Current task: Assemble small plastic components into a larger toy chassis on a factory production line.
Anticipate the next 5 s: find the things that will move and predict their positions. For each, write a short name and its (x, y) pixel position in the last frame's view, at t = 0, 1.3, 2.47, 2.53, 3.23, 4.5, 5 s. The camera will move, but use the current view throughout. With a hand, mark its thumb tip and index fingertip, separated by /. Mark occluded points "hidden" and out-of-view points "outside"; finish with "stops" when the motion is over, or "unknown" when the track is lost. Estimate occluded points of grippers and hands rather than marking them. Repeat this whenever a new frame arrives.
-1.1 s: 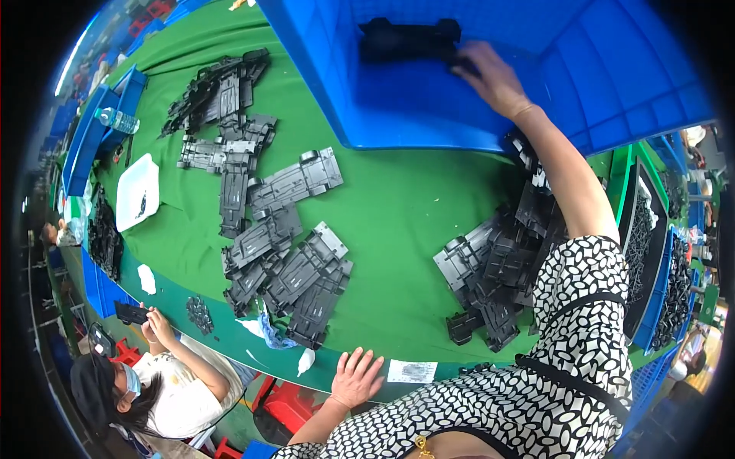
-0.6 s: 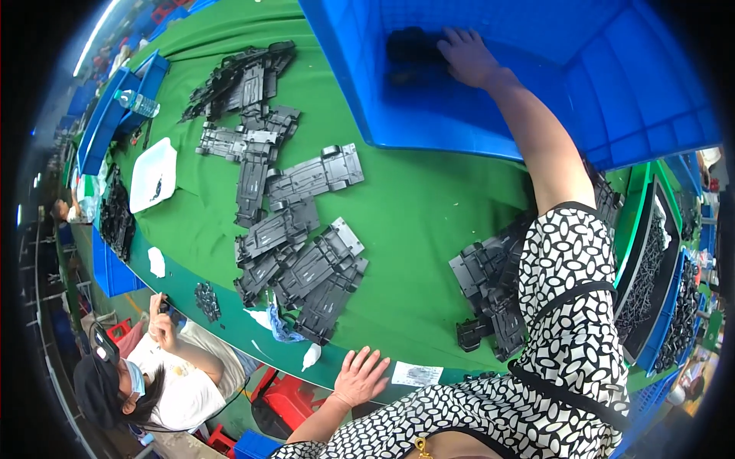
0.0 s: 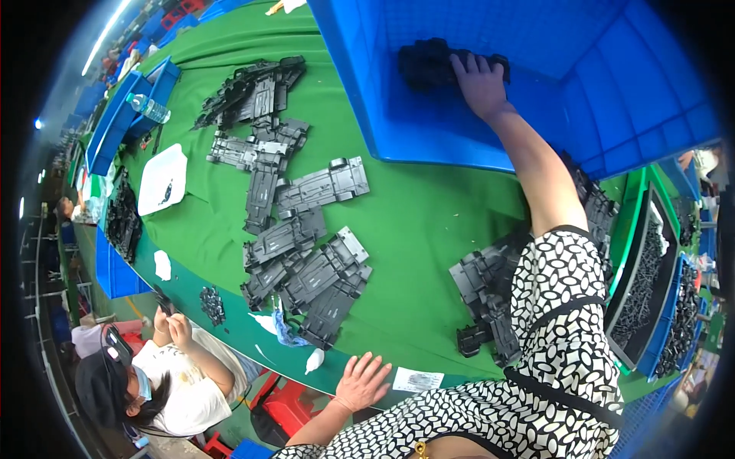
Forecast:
large blue plastic bin: (528, 78) (528, 78) (528, 78) (528, 78) (528, 78) (563, 56) (608, 170)
black plastic toy car chassis: (452, 65) (435, 60) (502, 225) (484, 229) stops
left hand: (388, 385)/(390, 366) (390, 383)/(392, 363) (390, 376)/(393, 356) (390, 376)/(392, 356) (402, 368)/(402, 349) (393, 378)/(392, 364) (389, 345)/(396, 318)
right hand: (468, 76)/(456, 55) (462, 80)/(456, 67) (535, 191)/(521, 190) (532, 194)/(516, 191) (548, 146)/(545, 134) unknown

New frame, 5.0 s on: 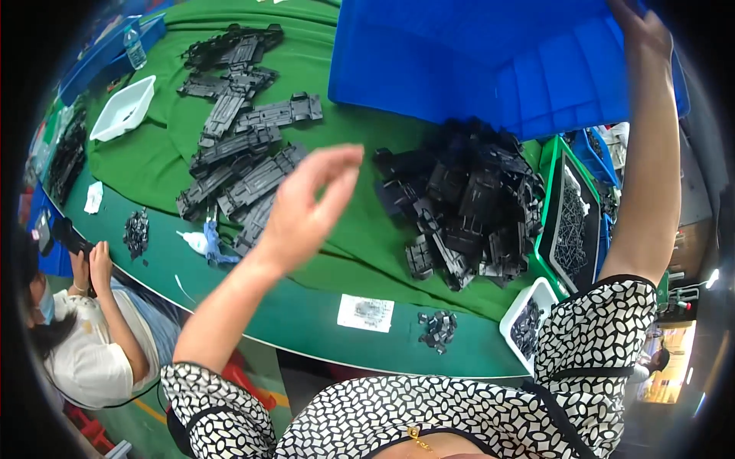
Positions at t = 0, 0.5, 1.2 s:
large blue plastic bin: (501, 59) (540, 109) (572, 144)
left hand: (348, 180)/(354, 157) (289, 170)/(302, 146) (360, 113)/(369, 101)

